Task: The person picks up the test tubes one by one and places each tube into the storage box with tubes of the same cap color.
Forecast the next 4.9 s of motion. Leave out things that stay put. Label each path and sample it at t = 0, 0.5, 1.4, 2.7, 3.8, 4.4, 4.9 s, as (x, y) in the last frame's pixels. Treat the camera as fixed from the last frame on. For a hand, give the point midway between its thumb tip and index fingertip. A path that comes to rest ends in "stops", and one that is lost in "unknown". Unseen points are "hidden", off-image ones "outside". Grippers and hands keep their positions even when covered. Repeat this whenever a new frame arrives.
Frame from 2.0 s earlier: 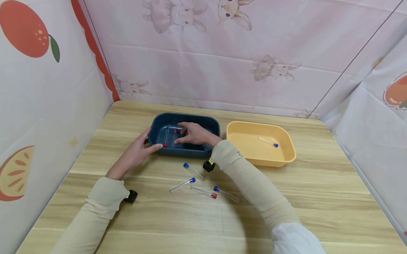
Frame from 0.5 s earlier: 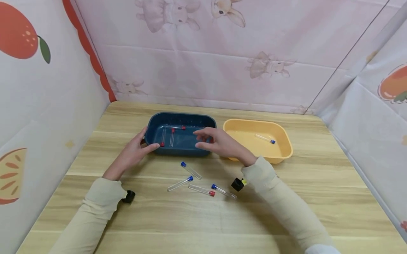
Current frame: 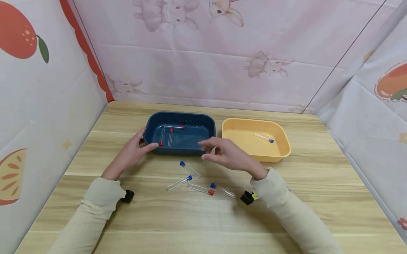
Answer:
right hand: (198, 152) (203, 162) (203, 179) (202, 190) (199, 198) stops

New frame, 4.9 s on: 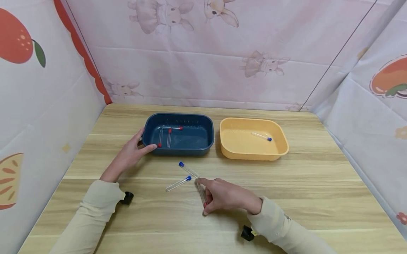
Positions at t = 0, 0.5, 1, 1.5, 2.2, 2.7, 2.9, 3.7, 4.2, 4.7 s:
clear test tube with red cap: (202, 195) (203, 192) (201, 195) (200, 197) (200, 198) (198, 198) (196, 193) (199, 171) (202, 155) (203, 140)
right hand: (196, 198) (197, 196) (195, 198) (195, 199) (196, 201) (194, 199) (191, 194) (193, 173) (197, 158) (199, 144)

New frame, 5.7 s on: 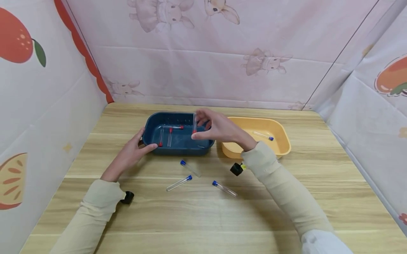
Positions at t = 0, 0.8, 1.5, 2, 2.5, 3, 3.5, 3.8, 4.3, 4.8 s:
clear test tube with red cap: (195, 123) (188, 118) (182, 118) (179, 120) (178, 123) (178, 130) (178, 134) (177, 135) stops
right hand: (191, 125) (185, 116) (178, 118) (176, 119) (175, 123) (174, 129) (175, 132) (174, 133) (175, 134) (178, 129)

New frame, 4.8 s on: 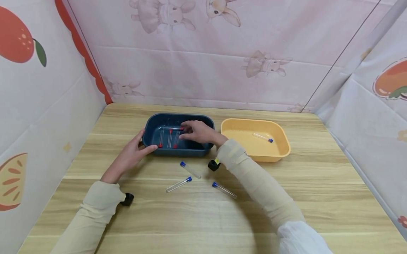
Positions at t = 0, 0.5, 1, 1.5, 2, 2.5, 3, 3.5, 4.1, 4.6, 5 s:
right hand: (178, 131) (188, 124) (205, 121) (226, 121) (245, 123) (264, 125) (278, 130) (282, 137) (281, 142) stops

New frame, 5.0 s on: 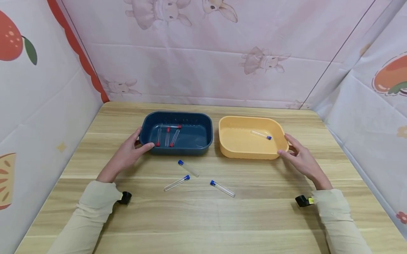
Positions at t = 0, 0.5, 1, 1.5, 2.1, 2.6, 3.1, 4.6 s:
clear test tube with blue cap: (177, 183) (177, 183) (177, 183) (177, 183) (177, 183) (178, 183) (178, 185) (182, 192)
left hand: (145, 134) (142, 133) (137, 129) (161, 151) (173, 171) (178, 179) (178, 184) (183, 192)

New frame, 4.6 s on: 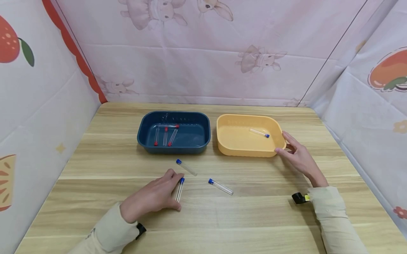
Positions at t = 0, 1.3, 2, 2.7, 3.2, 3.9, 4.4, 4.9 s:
clear test tube with blue cap: (180, 190) (176, 192) (178, 193) (178, 193) (184, 189) (205, 169) (220, 154) (231, 139)
left hand: (181, 191) (178, 192) (178, 192) (178, 194) (184, 189) (205, 169) (219, 154) (229, 142)

